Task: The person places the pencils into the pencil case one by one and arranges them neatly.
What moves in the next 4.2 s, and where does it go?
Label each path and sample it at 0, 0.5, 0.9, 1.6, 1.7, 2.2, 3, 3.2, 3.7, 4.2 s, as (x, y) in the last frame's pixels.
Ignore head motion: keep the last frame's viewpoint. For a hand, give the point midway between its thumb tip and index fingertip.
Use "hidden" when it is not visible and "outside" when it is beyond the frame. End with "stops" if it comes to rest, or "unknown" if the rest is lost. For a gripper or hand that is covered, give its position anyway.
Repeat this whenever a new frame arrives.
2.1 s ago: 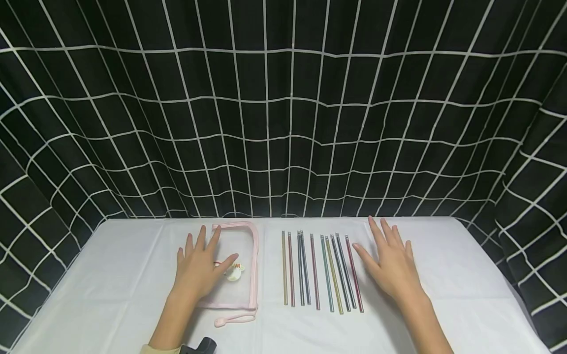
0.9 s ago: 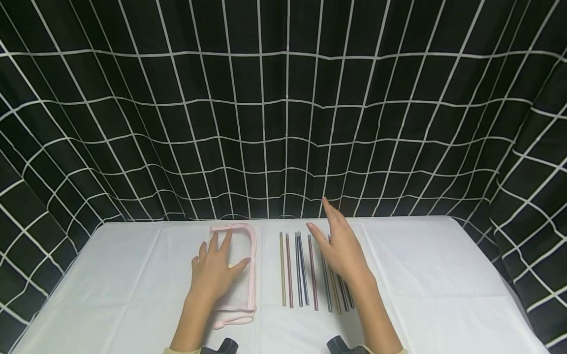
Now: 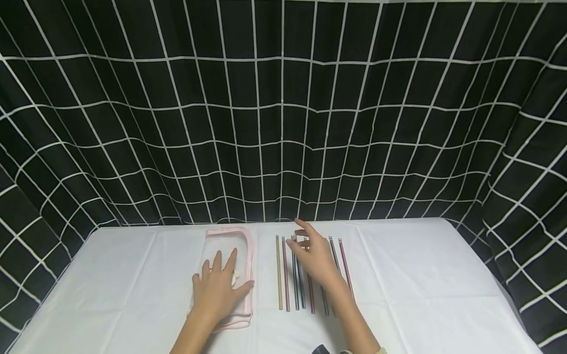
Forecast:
gold pencil: (279, 272) (279, 272) (279, 272) (275, 273) (275, 273) (270, 273) (271, 272) (271, 272) (270, 264) (266, 258)
left hand: (260, 256) (260, 262) (260, 269) (260, 270) (259, 268) (260, 268) (260, 268) stops
right hand: (304, 224) (295, 237) (290, 243) (285, 251) (285, 252) (281, 258) (285, 258) (285, 256) (284, 248) (280, 242)

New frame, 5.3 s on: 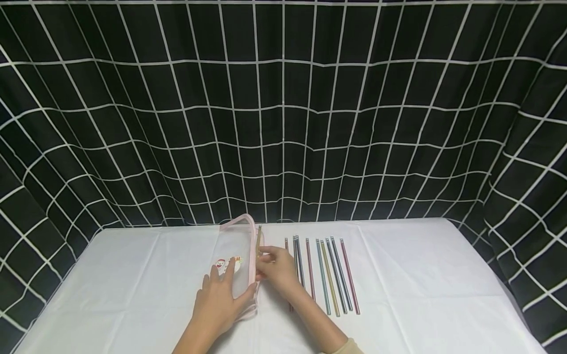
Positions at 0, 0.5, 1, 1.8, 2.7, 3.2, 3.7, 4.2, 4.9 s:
gold pencil: (257, 258) (247, 258) (236, 259) stops
right hand: (272, 249) (272, 251) (283, 243) (301, 238) (293, 249) (290, 254) (291, 254) (289, 255) (290, 248)

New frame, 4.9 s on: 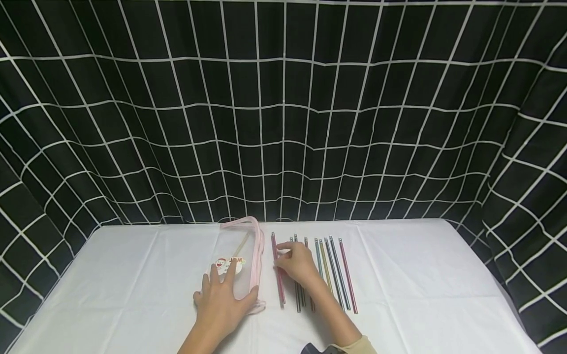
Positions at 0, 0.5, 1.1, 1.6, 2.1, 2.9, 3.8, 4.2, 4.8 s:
red pencil: (277, 269) (275, 260) (267, 253) (267, 254) (260, 257) (250, 263) (236, 257) stops
right hand: (289, 247) (289, 238) (283, 233) (285, 232) (278, 238) (274, 244) (289, 237) (293, 235) (300, 237)

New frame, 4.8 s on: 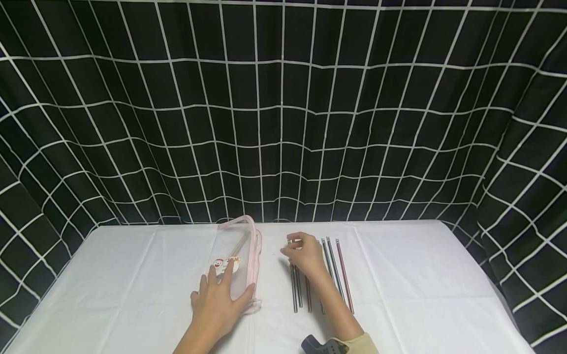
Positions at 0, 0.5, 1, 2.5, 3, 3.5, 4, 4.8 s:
dark gray pencil: (292, 275) (292, 275) (287, 275) (280, 276) (280, 274) (278, 271) (277, 264) (273, 257)
right hand: (297, 237) (298, 241) (295, 245) (289, 253) (290, 252) (290, 248) (291, 242) (289, 236)

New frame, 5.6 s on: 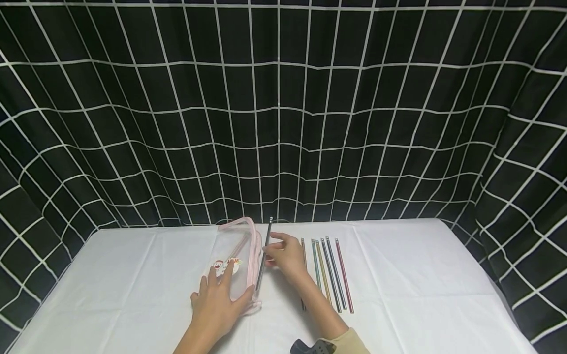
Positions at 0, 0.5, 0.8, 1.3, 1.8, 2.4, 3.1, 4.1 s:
dark gray pencil: (264, 257) (257, 259) (255, 260) (245, 267) hidden hidden hidden hidden
right hand: (282, 236) (275, 242) (274, 243) (270, 245) (278, 242) (290, 237) (304, 234) (301, 245)

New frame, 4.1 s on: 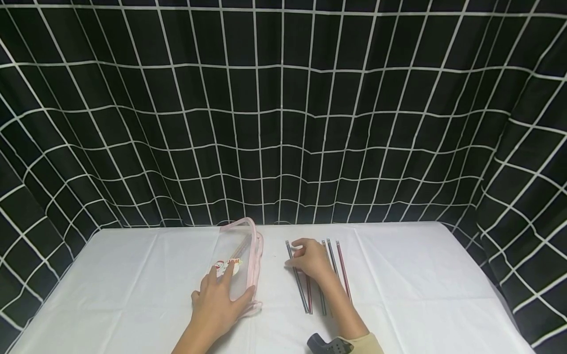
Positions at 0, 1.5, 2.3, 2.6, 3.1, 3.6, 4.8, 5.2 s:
blue-gray pencil: (297, 276) (289, 277) (289, 275) (287, 272) (282, 268) (275, 261) (259, 260) (256, 261)
right hand: (302, 246) (300, 252) (300, 247) (298, 244) (296, 240) (291, 236) (279, 238) (277, 240)

